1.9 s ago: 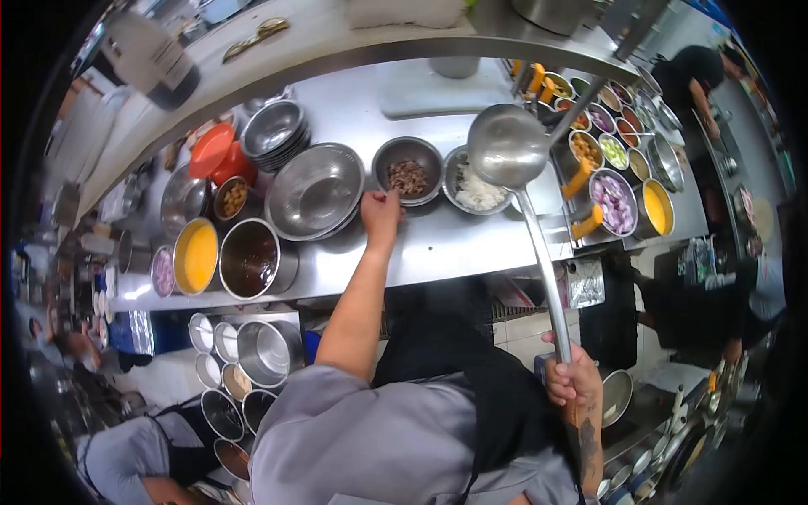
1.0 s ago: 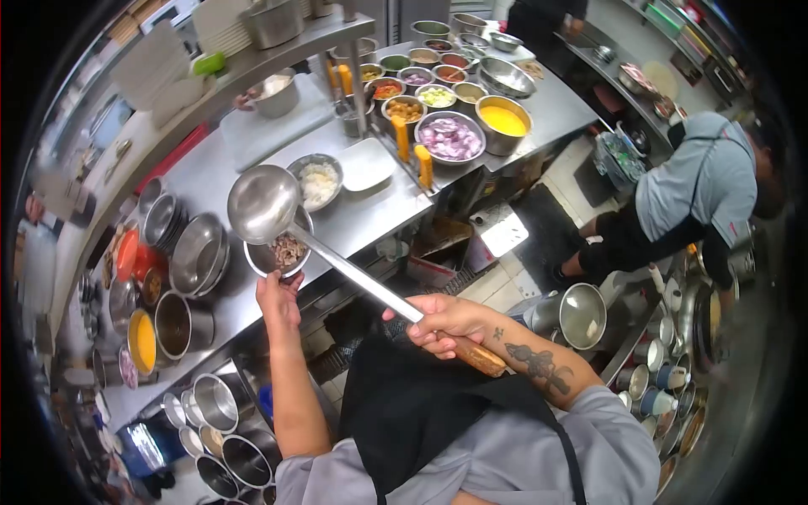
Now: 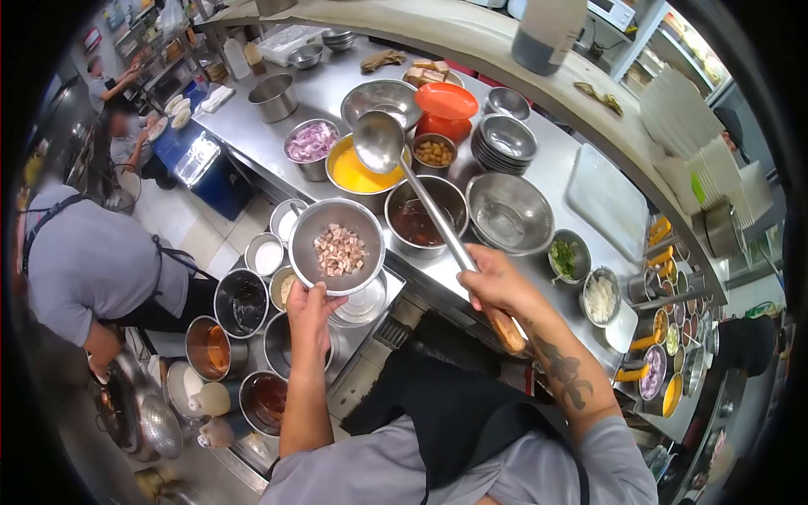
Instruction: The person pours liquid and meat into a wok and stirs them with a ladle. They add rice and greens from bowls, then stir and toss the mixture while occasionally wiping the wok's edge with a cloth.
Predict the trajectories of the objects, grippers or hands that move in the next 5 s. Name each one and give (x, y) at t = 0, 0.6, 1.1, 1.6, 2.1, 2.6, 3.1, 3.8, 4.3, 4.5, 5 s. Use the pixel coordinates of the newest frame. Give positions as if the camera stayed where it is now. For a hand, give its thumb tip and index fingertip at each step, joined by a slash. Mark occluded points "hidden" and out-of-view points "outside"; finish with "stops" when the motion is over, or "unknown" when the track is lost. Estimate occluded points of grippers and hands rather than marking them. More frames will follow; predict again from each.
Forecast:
long steel ladle with wooden handle: (427, 202) (395, 196) (405, 187) (408, 188) (426, 155) (598, 324) outside outside outside outside outside
small steel meat bowl: (337, 246) (297, 231) (292, 232) (294, 224) (328, 175) (468, 207) (621, 419) outside outside outside outside
left hand: (321, 283)/(322, 271) (286, 266)/(287, 258) (281, 265)/(282, 260) (286, 252)/(288, 251) (318, 199)/(318, 199) (460, 215)/(460, 200) (614, 419)/(617, 414) outside outside outside outside
right hand: (461, 277)/(449, 258) (437, 252)/(428, 247) (447, 240)/(432, 230) (454, 231)/(438, 228) (492, 216)/(460, 211) (592, 392)/(578, 365) outside outside outside outside outside

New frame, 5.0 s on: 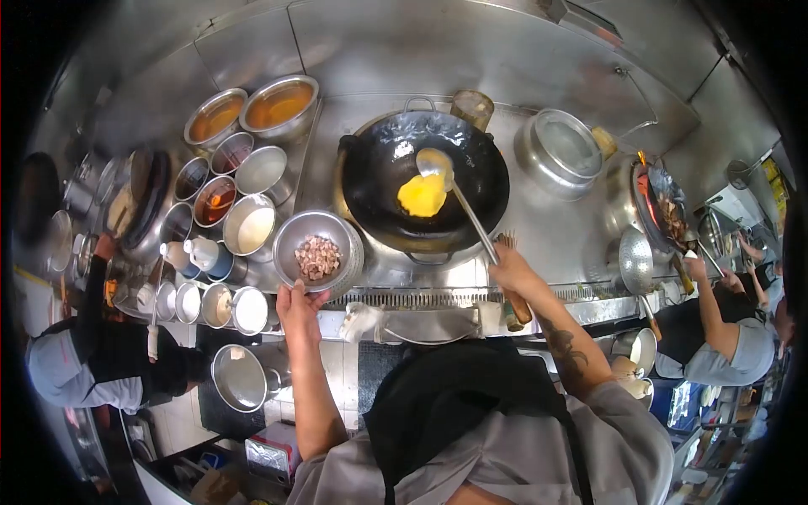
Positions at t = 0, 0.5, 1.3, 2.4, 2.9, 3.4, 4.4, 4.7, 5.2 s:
long steel ladle with wooden handle: (470, 215) (489, 215) (482, 222) (482, 221) (478, 214) (476, 260) (468, 233) (482, 231) (467, 240)
small steel meat bowl: (314, 251) (390, 186) (394, 150) (283, 452) outside outside hidden hidden hidden
left hand: (299, 281)/(303, 275) (378, 208)/(373, 213) (387, 177)/(382, 178) (305, 470)/(302, 468) outside outside (383, 397)/(381, 388) (433, 339)/(431, 326) (456, 263)/(448, 265)
right hand: (494, 267)/(489, 257) (505, 279)/(503, 271) (508, 284)/(502, 277) (517, 262)/(507, 248) (522, 230)/(507, 218) (493, 288)/(487, 280) (489, 268)/(489, 267) (499, 281)/(497, 276) (497, 292)/(495, 278)

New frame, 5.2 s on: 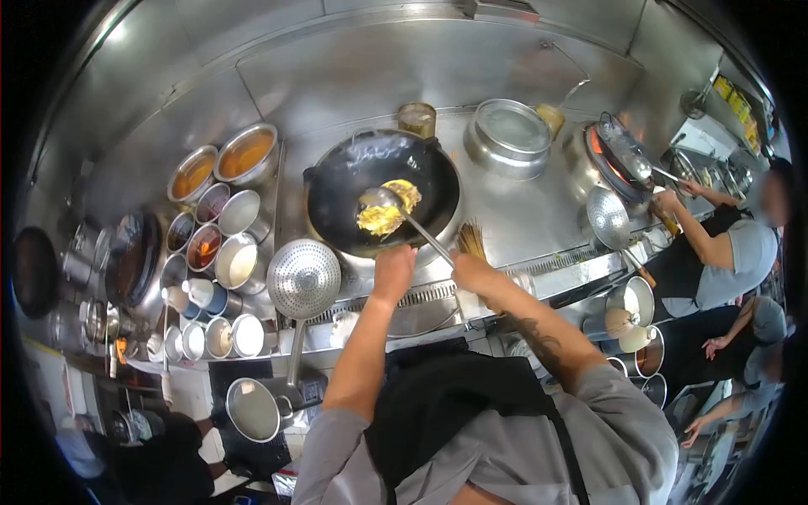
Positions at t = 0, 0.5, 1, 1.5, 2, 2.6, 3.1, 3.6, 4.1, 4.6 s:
long steel ladle with wooden handle: (420, 230) (432, 225) (421, 223) (414, 219) (415, 227) (426, 228) (427, 228) (434, 225) (452, 244) (447, 222)
large black wok: (383, 192) (383, 193) (383, 196) (381, 192) (382, 191) (383, 191) (380, 191) (383, 192) (393, 209) (396, 220)
left hand: (414, 252)/(408, 256) (415, 253)/(408, 258) (414, 252)/(406, 257) (412, 253)/(406, 256) (409, 252)/(403, 256) (409, 253)/(403, 256) (411, 253)/(405, 257) (415, 251)/(408, 260) (440, 258)/(431, 272) (440, 296)/(429, 303)
right hand: (459, 270)/(456, 259) (456, 263)/(454, 257) (446, 258)/(445, 253) (430, 247)/(432, 251) (443, 260)/(444, 260) (458, 257)/(455, 257) (460, 258)/(458, 255) (476, 259)/(473, 250) (525, 261)/(504, 250) (505, 254)/(499, 240)

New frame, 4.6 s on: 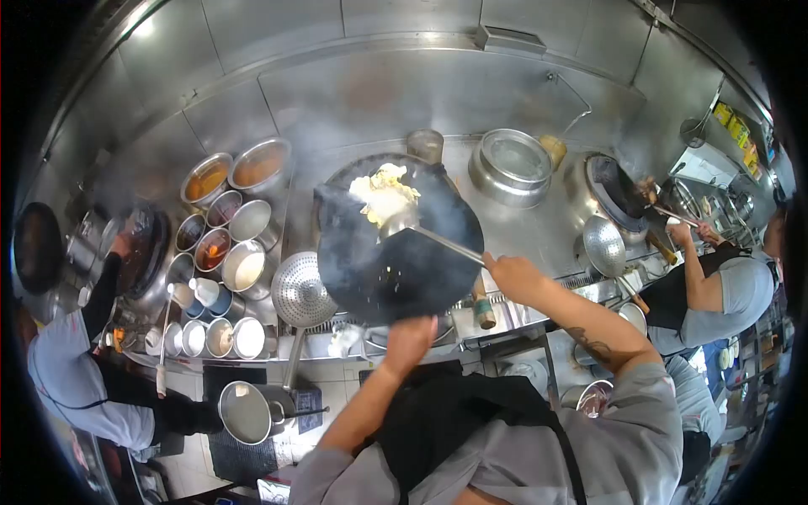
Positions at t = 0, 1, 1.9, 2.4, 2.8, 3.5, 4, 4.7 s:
long steel ladle with wooden handle: (446, 242) (410, 232) (434, 228) (433, 225) (404, 293) (434, 256) (441, 235) (451, 227)
steel rice bowl: hidden hidden hidden outside outside outside outside (357, 228)
large black wok: (399, 240) (386, 212) stops
left hand: (435, 310)/(425, 317) (412, 270)/(406, 275) (389, 366)/(377, 356) outside outside outside outside (349, 253)/(349, 252)
right hand: (498, 275)/(493, 261) (440, 268)/(438, 257) (470, 261)/(466, 246) (466, 245)/(458, 235) (452, 302)/(450, 294) (463, 263)/(455, 257) (487, 263)/(480, 251) (485, 275)/(482, 267)

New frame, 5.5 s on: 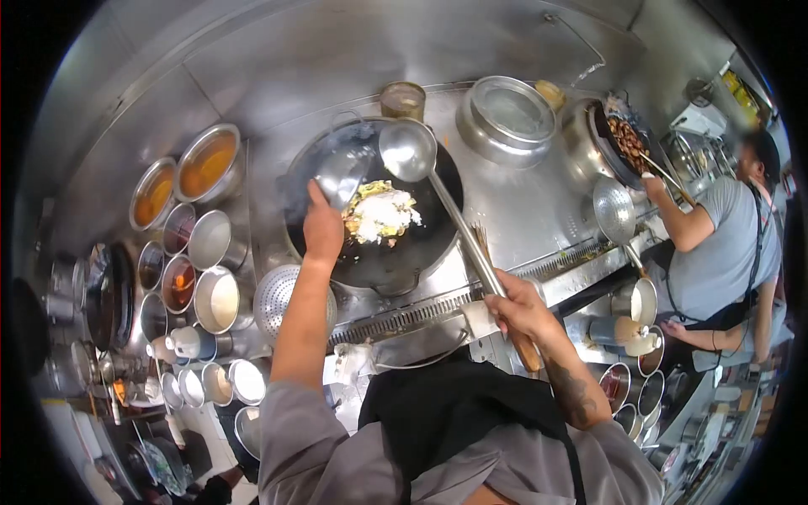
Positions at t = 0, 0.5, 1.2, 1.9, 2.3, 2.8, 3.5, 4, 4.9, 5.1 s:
long steel ladle with wooden handle: (454, 215) (443, 232) (500, 231) (458, 250) (429, 245) (445, 238) (431, 242) (434, 224) (428, 245) (428, 249)
steel rice bowl: (341, 170) (292, 213) (321, 204) (305, 222) (268, 388) outside hidden hidden hidden hidden
white cloth: (350, 362) (350, 362) (350, 362) (350, 362) (350, 362) (350, 362) (350, 362) (350, 362) (370, 323) (391, 295)
left hand: (329, 208)/(312, 184) (287, 250)/(264, 236) (322, 235)/(290, 229) (311, 254)/(293, 250) (298, 407)/(298, 404) outside outside (349, 452)/(332, 446) (349, 309)/(369, 305) (368, 281)/(391, 279)
right hand: (489, 302)/(482, 275) (500, 296)/(493, 267) (547, 304)/(533, 277) (519, 301)/(508, 280) (494, 274)/(482, 255) (510, 263)/(492, 245) (481, 272)/(467, 251) (483, 257)/(474, 238) (481, 289)/(480, 274) (475, 285)/(471, 266)

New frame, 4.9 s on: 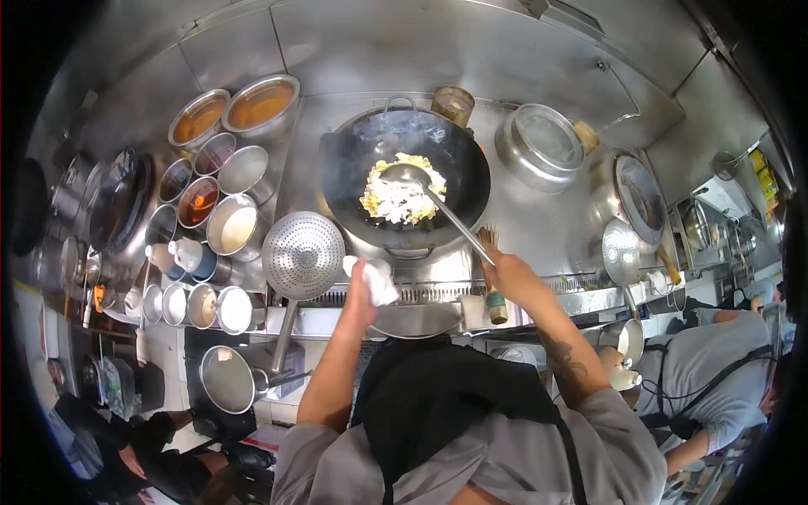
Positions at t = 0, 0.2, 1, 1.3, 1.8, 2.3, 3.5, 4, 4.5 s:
long steel ladle with wooden handle: (451, 217) (449, 223) (447, 221) (444, 224) (459, 227) (471, 227) (466, 232) (476, 261) (503, 212)
large black wok: (405, 178) (405, 178) (405, 176) (404, 177) (410, 193) (410, 189) (405, 200) (412, 213) (408, 177)
white cloth: (375, 280) (402, 259) (399, 254) (399, 255) (401, 288) (406, 266) (406, 273) (414, 292) (399, 258)
left hand: (360, 260)/(379, 264) (385, 239)/(406, 245) (405, 242)/(406, 244) (407, 243)/(407, 244) (406, 284)/(409, 282) (411, 265)/(414, 265) (410, 263)/(414, 263) (414, 266)/(418, 267) (404, 250)/(406, 250)
right hand: (488, 268)/(490, 256) (483, 265)/(483, 249) (489, 289)/(492, 275) (487, 289)/(489, 271) (502, 278)/(501, 263) (520, 270)/(512, 255) (520, 263)/(514, 248) (544, 286)/(533, 267) (550, 239)/(545, 231)

